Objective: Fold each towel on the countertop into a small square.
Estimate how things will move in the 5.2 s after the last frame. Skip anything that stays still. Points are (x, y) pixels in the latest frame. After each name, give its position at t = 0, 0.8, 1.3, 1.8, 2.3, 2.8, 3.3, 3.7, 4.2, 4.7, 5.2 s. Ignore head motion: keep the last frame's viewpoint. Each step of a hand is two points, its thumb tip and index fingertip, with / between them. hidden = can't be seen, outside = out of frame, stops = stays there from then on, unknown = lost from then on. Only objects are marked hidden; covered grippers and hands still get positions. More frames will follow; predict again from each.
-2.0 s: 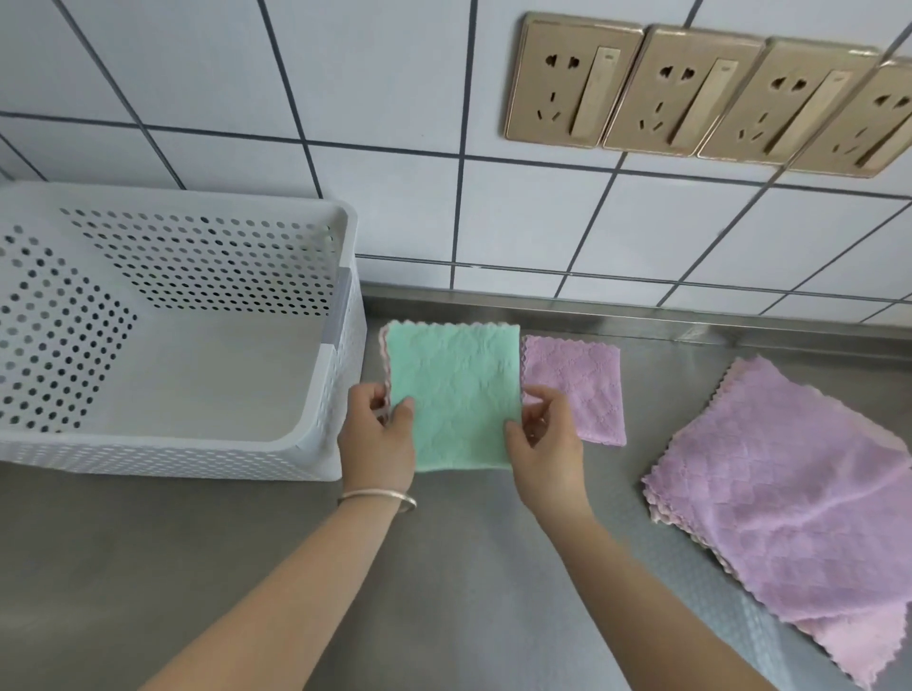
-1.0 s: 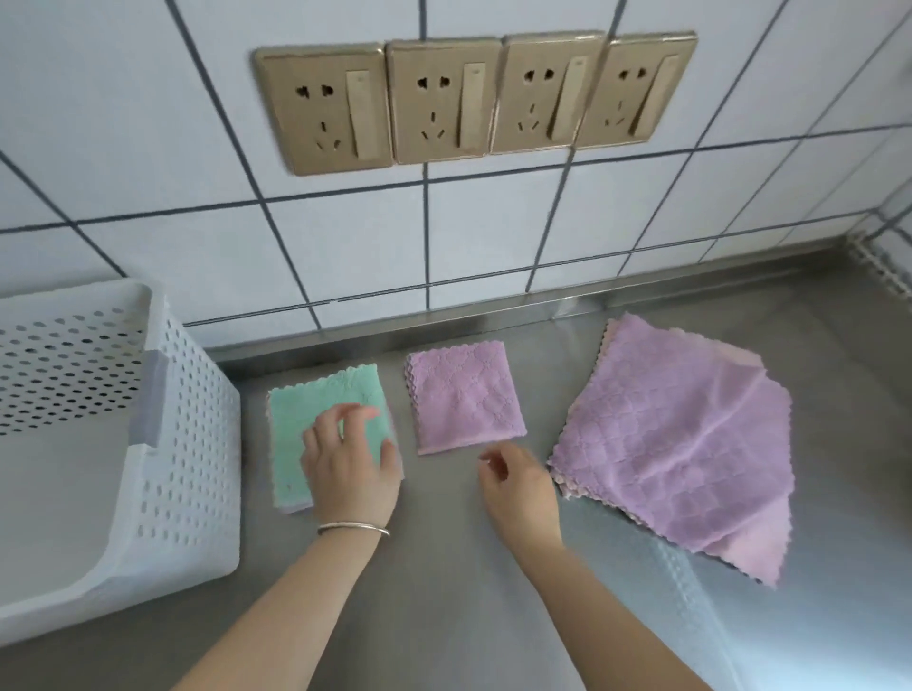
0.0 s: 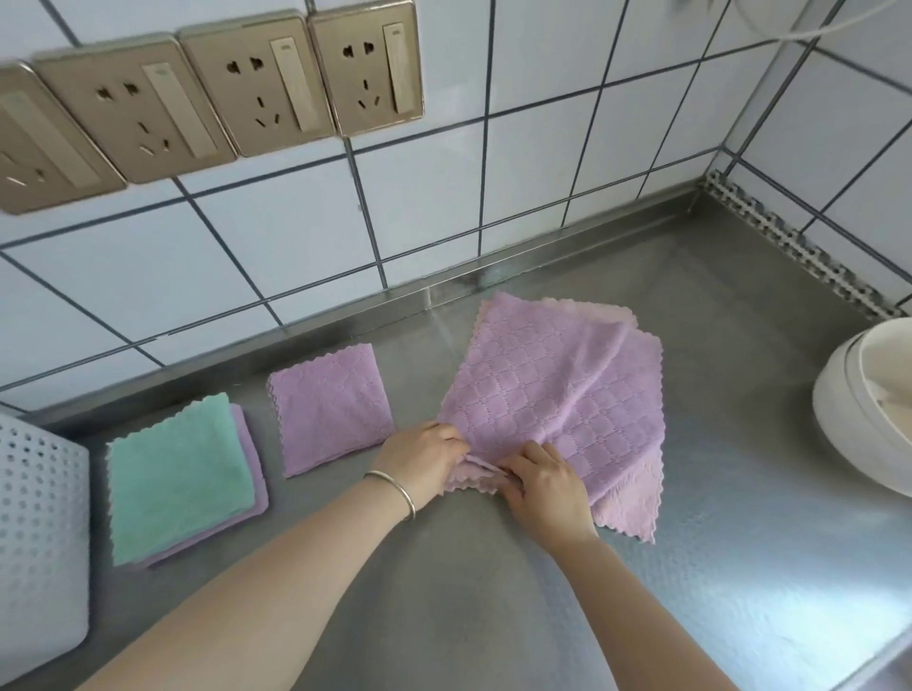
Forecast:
purple and gray towel: (556, 396) (325, 436) outside outside outside (275, 689) (281, 679) (280, 676) outside outside outside
left hand: (447, 467)/(461, 458) (164, 330)/(164, 330) outside outside outside (165, 658)/(157, 671) (289, 685)/(284, 606) outside/(348, 588) (284, 616)/(265, 673) outside outside/(147, 672)
right hand: (494, 478)/(504, 487) (547, 313)/(534, 313) (326, 440)/(318, 477) outside (415, 589)/(421, 605) (399, 548)/(393, 565) (425, 602)/(451, 561) (429, 637)/(435, 633) outside outside outside/(236, 685)

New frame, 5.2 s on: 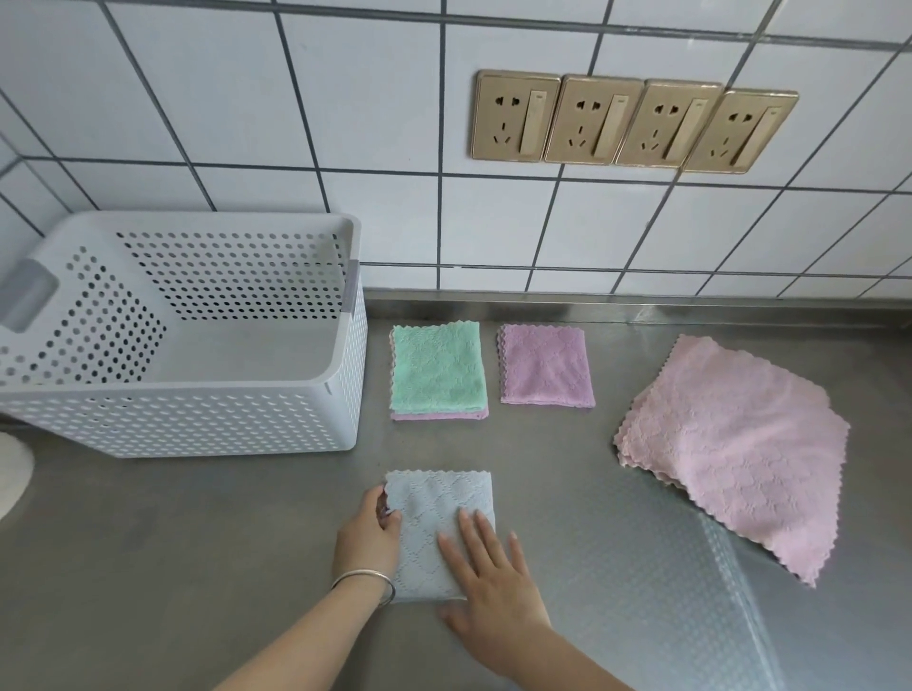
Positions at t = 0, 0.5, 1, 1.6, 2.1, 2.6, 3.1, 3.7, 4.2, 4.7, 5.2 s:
purple and gray towel: (439, 534) (436, 535) (443, 541) (552, 356) stops
green and pink towel: (738, 446) (738, 446) (738, 446) (738, 446) (738, 446) (733, 438) (753, 423) (626, 336) (518, 384) (495, 571) (495, 565)
left hand: (395, 514)/(389, 489) (390, 521)/(372, 527) (393, 524)/(388, 549) (513, 348)/(505, 344) (510, 362)/(508, 354) (598, 441)/(617, 415) (674, 398)/(681, 412) (565, 233)/(568, 235) (378, 371)/(411, 377) (375, 628)/(363, 648) (386, 532)/(397, 533)
right hand: (438, 613)/(447, 528) (456, 563)/(459, 528) (482, 548)/(485, 542) (581, 367)/(590, 366) (578, 363)/(595, 355) (660, 471)/(661, 462) (747, 447)/(733, 442) (808, 305)/(797, 302) (683, 381)/(680, 389) (620, 649)/(632, 658) (589, 539)/(588, 546)

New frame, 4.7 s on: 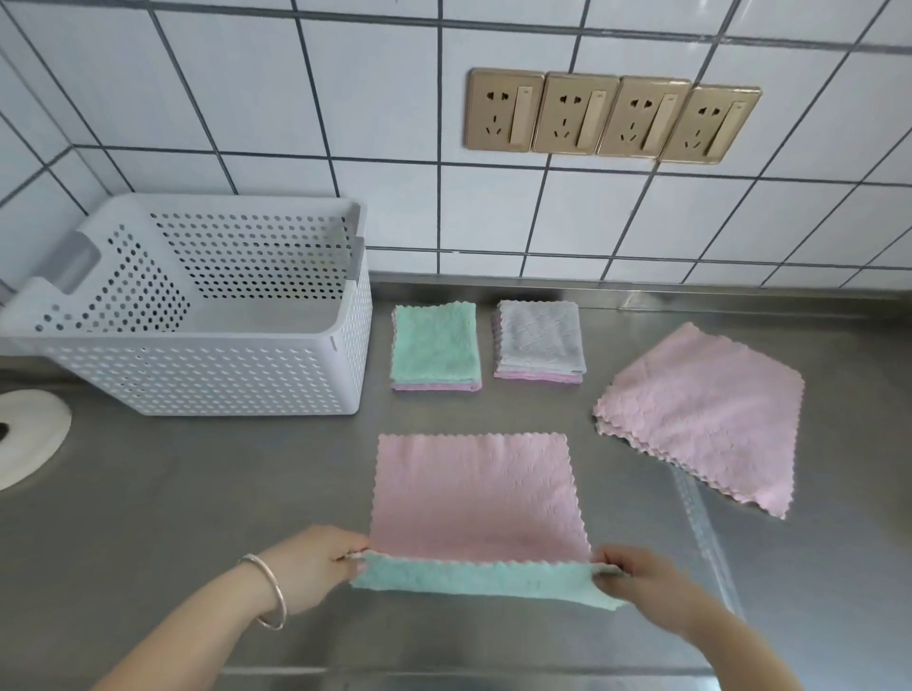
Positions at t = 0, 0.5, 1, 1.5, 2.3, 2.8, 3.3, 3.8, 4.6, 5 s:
green and pink towel: (482, 520) (483, 521) (481, 509) (482, 503) (482, 501) (469, 494) (452, 485) (427, 493) (428, 498) (435, 490)
left hand: (370, 556)/(359, 573) (383, 482)/(393, 485) (386, 453)/(383, 462) (408, 449)/(382, 427) (496, 540)/(494, 468) (512, 463)/(525, 456) (478, 451)/(470, 456) (388, 468)/(379, 455) (389, 480)/(371, 480) (396, 468)/(384, 478)
right hand: (590, 582)/(600, 590) (569, 494)/(568, 502) (560, 460)/(567, 466) (574, 469)/(594, 460) (573, 537)/(577, 529) (546, 508)/(555, 506) (466, 538)/(466, 506) (443, 606)/(434, 509) (452, 500)/(459, 471) (472, 497)/(475, 468)

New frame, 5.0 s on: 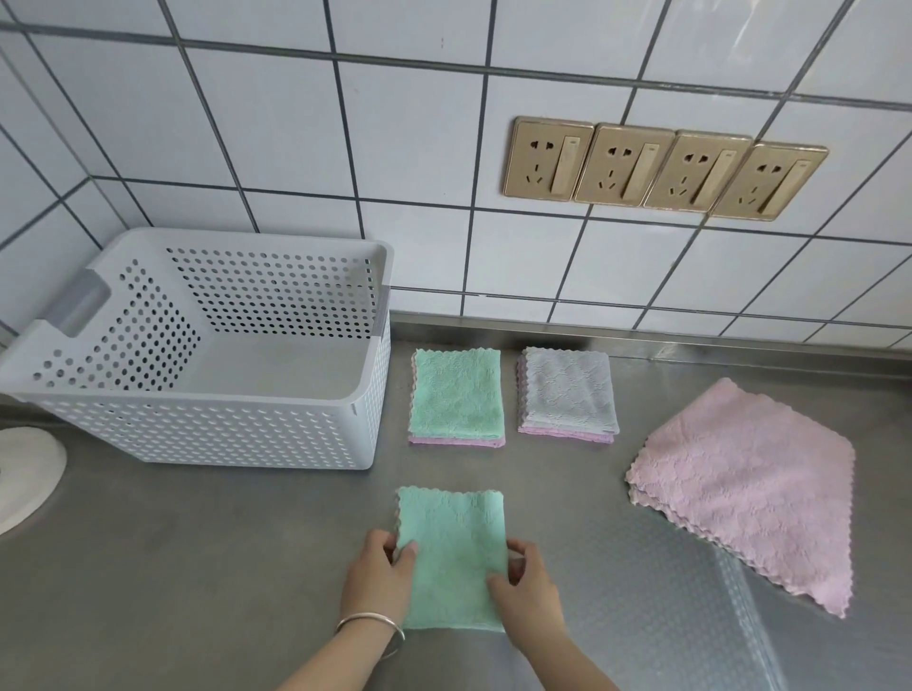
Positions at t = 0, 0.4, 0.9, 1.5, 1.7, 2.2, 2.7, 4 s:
green and pink towel: (452, 558) (464, 405) (455, 388) (449, 387) (455, 394) stops
green and pink towel: (752, 484) (752, 484) (752, 484) (752, 484) (752, 484) (746, 482) (764, 491) (596, 366)
left hand: (413, 539)/(400, 551) (433, 401)/(432, 373) (448, 395)/(424, 369) (457, 393)/(437, 361) (525, 412)/(525, 394) (639, 510)/(647, 489) (718, 500)/(681, 501) (481, 284)/(486, 284)
right hand: (495, 576)/(498, 540) (502, 423)/(512, 400) (490, 411)/(491, 371) (496, 412)/(487, 378) (598, 473)/(592, 450) (657, 514)/(663, 502) (703, 505)/(690, 510) (801, 345)/(821, 383)

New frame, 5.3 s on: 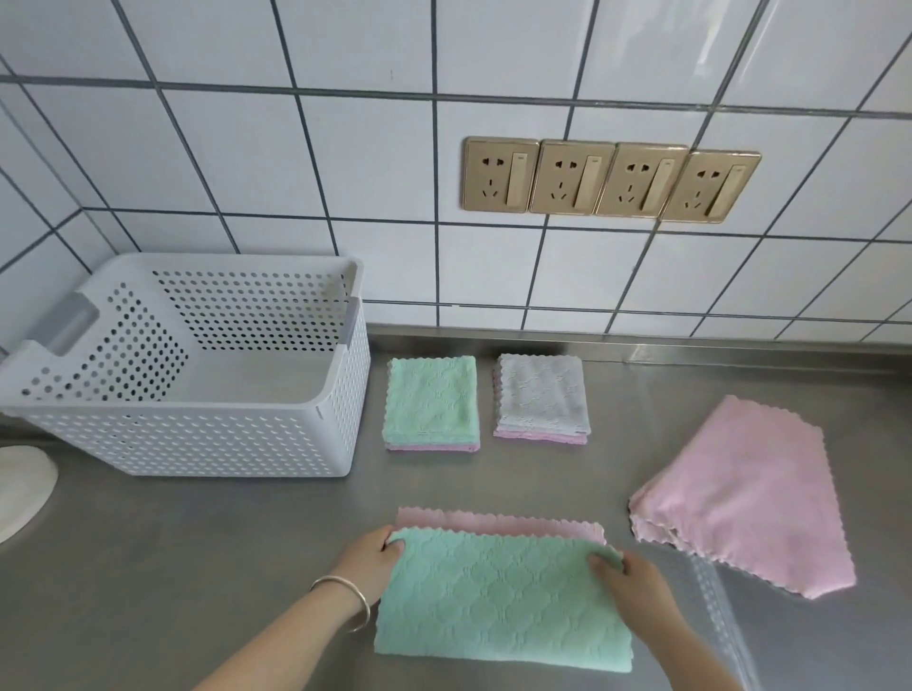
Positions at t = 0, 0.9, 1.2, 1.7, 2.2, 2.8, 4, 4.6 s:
green and pink towel: (502, 593) (505, 578) (498, 574) (503, 574) (464, 576) (437, 572) (497, 476) (542, 384)
left hand: (400, 537)/(394, 522) (429, 542)/(427, 505) (500, 611)/(500, 533) (499, 626)/(503, 534) (513, 534)/(498, 555) (405, 548)/(402, 531) (464, 454)/(445, 440) (512, 384)/(515, 363)
right hand: (593, 559)/(598, 581) (608, 558)/(625, 541) (596, 612)/(623, 592) (607, 634)/(609, 625) (487, 611)/(482, 583) (435, 685)/(452, 579) (541, 492)/(555, 463) (580, 388)/(591, 375)

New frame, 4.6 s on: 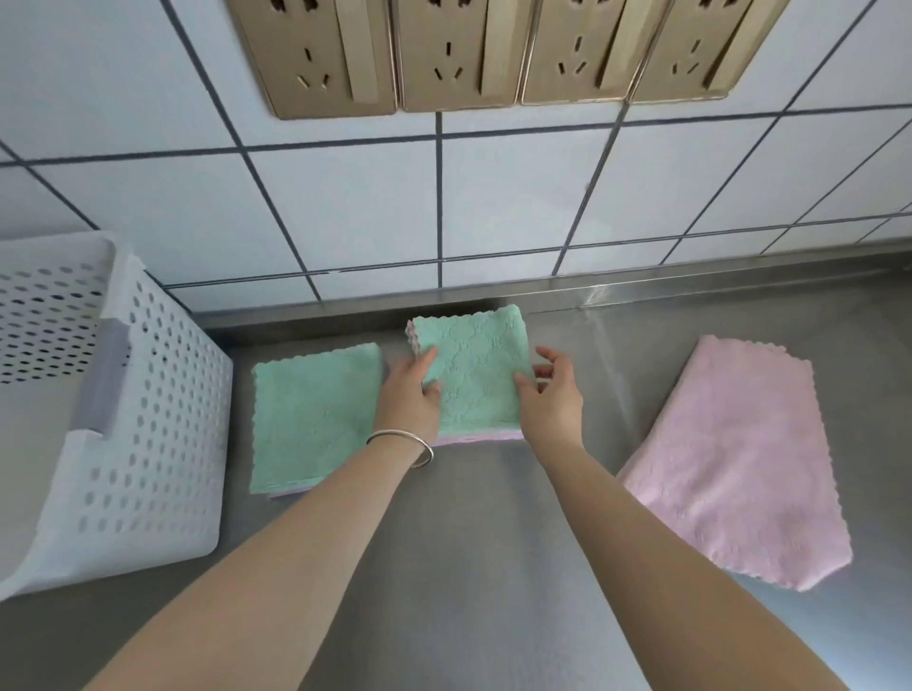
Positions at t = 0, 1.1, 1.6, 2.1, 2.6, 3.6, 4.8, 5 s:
green and pink towel: (744, 463) (728, 456) (741, 459) (774, 402) (589, 452) outside (424, 636) (423, 639)
left hand: (432, 376)/(435, 342) (554, 503)/(572, 467) (650, 503)/(653, 490) (749, 383)/(747, 370) (354, 382)/(358, 345) outside (290, 599)/(274, 627) (279, 608)/(249, 582)
right hand: (525, 369)/(538, 345) (653, 554)/(649, 524) (700, 536)/(695, 536) outside outside outside (519, 556)/(529, 556) (531, 587)/(554, 551)

